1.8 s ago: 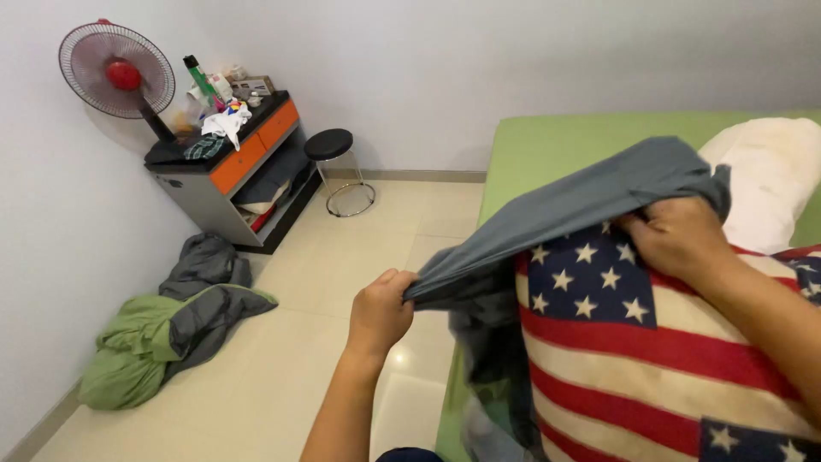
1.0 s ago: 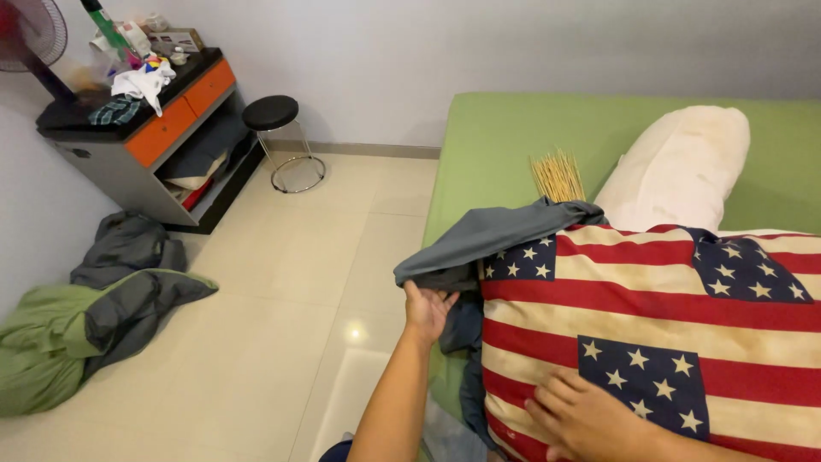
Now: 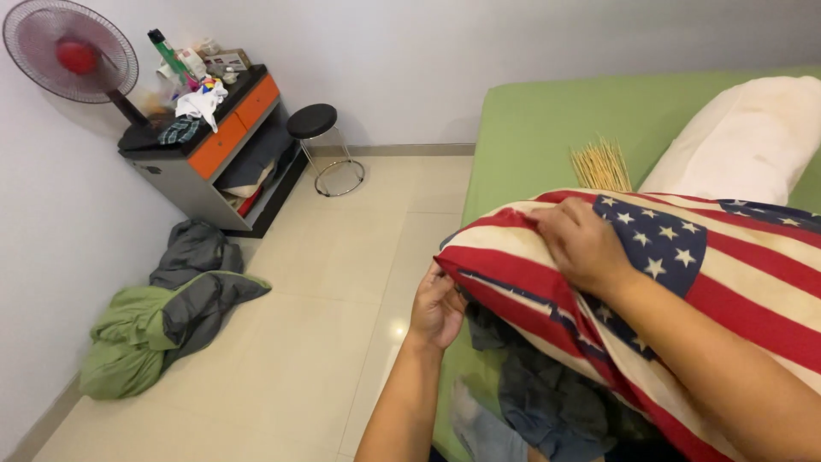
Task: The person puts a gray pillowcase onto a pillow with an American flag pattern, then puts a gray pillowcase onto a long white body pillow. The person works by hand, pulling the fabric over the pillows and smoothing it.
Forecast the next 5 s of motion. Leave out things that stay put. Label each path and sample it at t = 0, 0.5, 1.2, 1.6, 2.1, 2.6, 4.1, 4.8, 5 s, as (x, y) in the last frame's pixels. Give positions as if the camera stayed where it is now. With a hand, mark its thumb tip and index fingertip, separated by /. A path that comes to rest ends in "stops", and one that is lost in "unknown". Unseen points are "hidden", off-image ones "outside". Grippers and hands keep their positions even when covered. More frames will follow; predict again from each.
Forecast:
American flag pillow: (667, 295) (664, 317) (676, 360) (674, 346) (666, 357) (645, 347) (550, 347) (566, 360) (552, 371)
gray pillowcase: (477, 318) (465, 282) (509, 274) (481, 259) (491, 245) (471, 272) (376, 331) (392, 361) (382, 357)
left hand: (451, 274)/(457, 250) (535, 317)/(542, 313) (502, 309)/(504, 280) (553, 272)/(574, 252) (473, 330)/(453, 304) (528, 321)/(519, 317) (430, 379)/(414, 366) (461, 428)/(460, 420) (451, 382)/(446, 377)
right hand: (542, 229)/(534, 218) (488, 333)/(479, 321) (593, 308)/(611, 297) (498, 327)/(491, 305) (542, 341)/(549, 285) (581, 290)/(571, 263) (449, 293)/(451, 294) (510, 313)/(528, 255) (498, 334)/(516, 327)

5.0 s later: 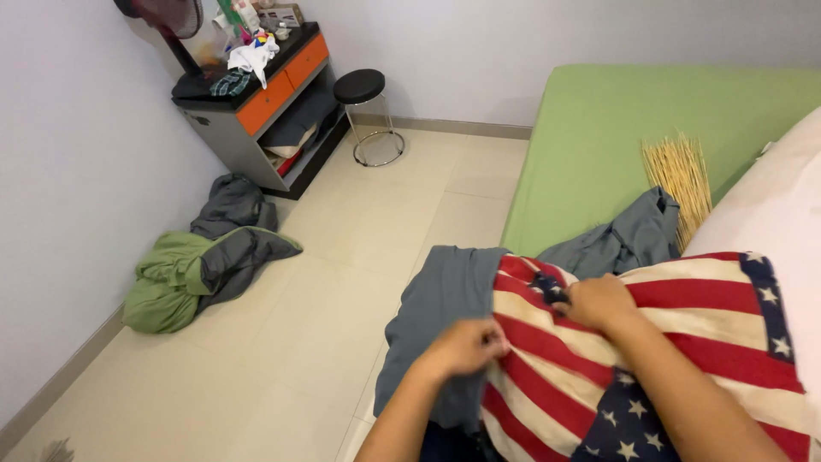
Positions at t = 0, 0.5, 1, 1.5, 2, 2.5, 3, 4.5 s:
American flag pillow: (609, 353) (582, 368) (563, 335) (601, 252) (580, 322) (583, 335) (551, 347) (575, 391)
gray pillowcase: (436, 314) (421, 301) (397, 277) (450, 103) (507, 188) (507, 223) (480, 240) (512, 287)
left hand: (506, 348)/(500, 343) (547, 287)/(542, 286) (458, 256)/(462, 267) (470, 142)/(477, 141) (469, 284)/(456, 278) (500, 281)/(491, 288) (468, 349)/(456, 312) (442, 390)/(439, 373)
right hand: (556, 309)/(574, 305) (508, 344)/(492, 333) (657, 301)/(678, 290) (673, 345)/(654, 320) (526, 368)/(521, 321) (540, 355)/(543, 309) (582, 291)/(572, 283) (603, 305)/(608, 291)

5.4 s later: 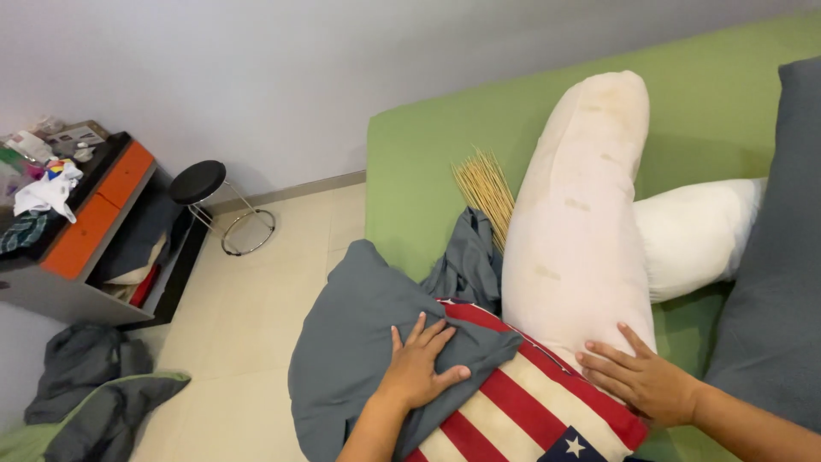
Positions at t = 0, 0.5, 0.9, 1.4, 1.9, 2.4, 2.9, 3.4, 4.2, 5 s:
American flag pillow: (488, 411) (490, 428) (422, 419) (461, 377) (492, 397) (473, 410) (480, 415) (489, 408) stops
gray pillowcase: (372, 346) (361, 370) (325, 371) (304, 306) (367, 335) (328, 382) (330, 399) (354, 358) (362, 354) (386, 353)
long white body pillow: (577, 225) (558, 242) (553, 236) stops
left hand: (470, 377)/(449, 330) (496, 390)/(480, 372) (408, 350)/(412, 338) outside (369, 406)/(366, 394) (383, 448)/(357, 421) (441, 429)/(436, 416) (386, 444)/(391, 430) outside (377, 393)/(372, 392)
right hand: (621, 411)/(580, 370) (610, 332)/(608, 327) (460, 412)/(459, 348) outside outside/(423, 443) (443, 322)/(420, 313) (394, 339)/(371, 333) (455, 351)/(446, 341) (473, 313)/(464, 305) (511, 329)/(495, 328)

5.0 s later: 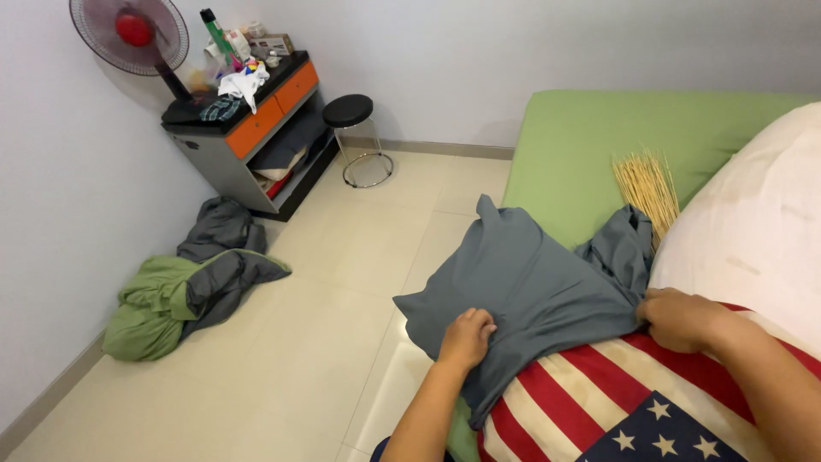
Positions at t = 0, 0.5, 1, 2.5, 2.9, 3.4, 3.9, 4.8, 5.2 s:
American flag pillow: (609, 385) (601, 402) (675, 317) (638, 377) (641, 385) (643, 399) (639, 396) (628, 381) (622, 379)
gray pillowcase: (513, 295) (511, 316) (536, 230) (547, 368) (550, 370) (557, 373) (555, 371) (551, 354) (546, 354)
left hand: (493, 326)/(488, 324) (487, 386)/(440, 360) (553, 323)/(540, 293) (481, 348)/(479, 346) (467, 339)/(465, 343) (429, 368)/(422, 351) (428, 379)/(423, 381) (424, 374)/(420, 388) (461, 396)/(450, 402)
right hand: (664, 323)/(638, 317) (572, 313)/(600, 299) (605, 244)/(592, 189) (497, 310)/(495, 276) (511, 308)/(482, 301) (523, 334)/(527, 310) (547, 301)/(545, 276) (455, 390)/(433, 359) (471, 356)/(440, 343)

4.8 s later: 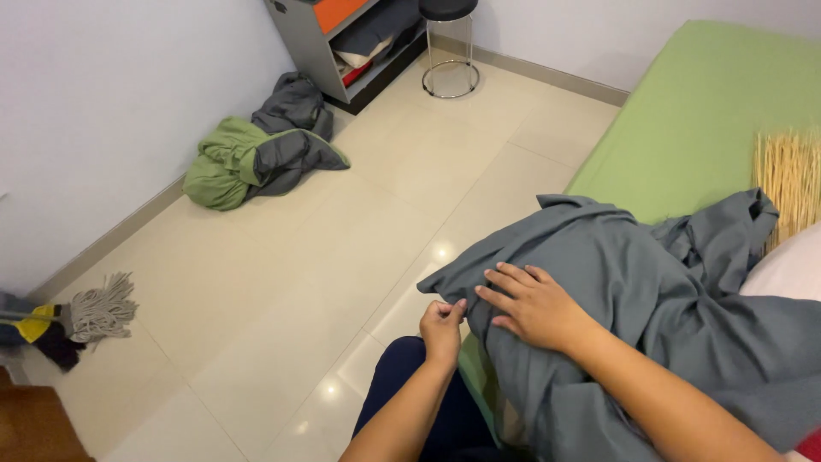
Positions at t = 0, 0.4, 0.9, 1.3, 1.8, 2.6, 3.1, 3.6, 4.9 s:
American flag pillow: (693, 372) (685, 368) (680, 366) (686, 367) (675, 369) (702, 410) (699, 426) (684, 404) (703, 381)
gray pillowcase: (609, 321) (603, 319) (597, 313) (603, 312) (594, 309) (587, 323) (588, 343) (583, 334) (575, 319)
left hand: (463, 301)/(457, 313) (496, 332)/(483, 334) (452, 303)/(440, 294) (452, 303)/(453, 304) (445, 305)/(437, 302) (422, 211)/(421, 223) (408, 234)/(406, 244) (438, 262)/(435, 258) (537, 197)/(545, 198)
right hand: (495, 326)/(481, 291) (518, 299)/(489, 277) (506, 314)/(518, 308) (509, 316)/(481, 300) (498, 322)/(492, 315) (537, 322)/(534, 316) (582, 334)/(578, 327) (624, 283)/(596, 244) (583, 260)/(580, 229)

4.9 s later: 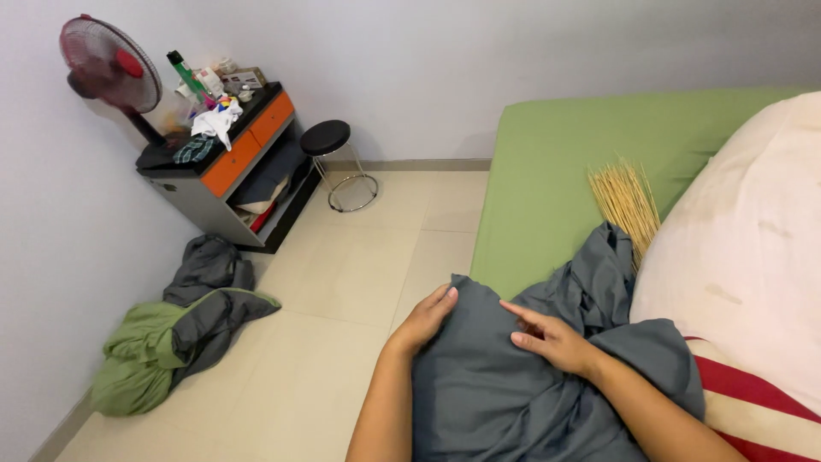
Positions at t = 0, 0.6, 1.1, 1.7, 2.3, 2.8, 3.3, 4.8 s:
American flag pillow: (654, 411) (647, 427) (647, 427) (658, 439) (680, 447) (661, 312) (554, 332) (558, 237)
gray pillowcase: (532, 391) (544, 422) (549, 429) (551, 427) (571, 417) (500, 329) (464, 351) (532, 323)
left hand: (456, 292)/(464, 288) (430, 311)/(428, 307) (428, 301)/(445, 308) (414, 320)/(426, 342) (467, 356)/(431, 297) (296, 311)/(306, 296) (273, 364)/(304, 337) (364, 269)/(382, 251)
right hand: (515, 334)/(503, 304) (485, 385)/(467, 331) (484, 399)/(460, 360) (542, 383)/(544, 378) (663, 378)/(661, 314) (658, 216)/(671, 161) (611, 238)/(642, 241) (637, 313)/(621, 315)

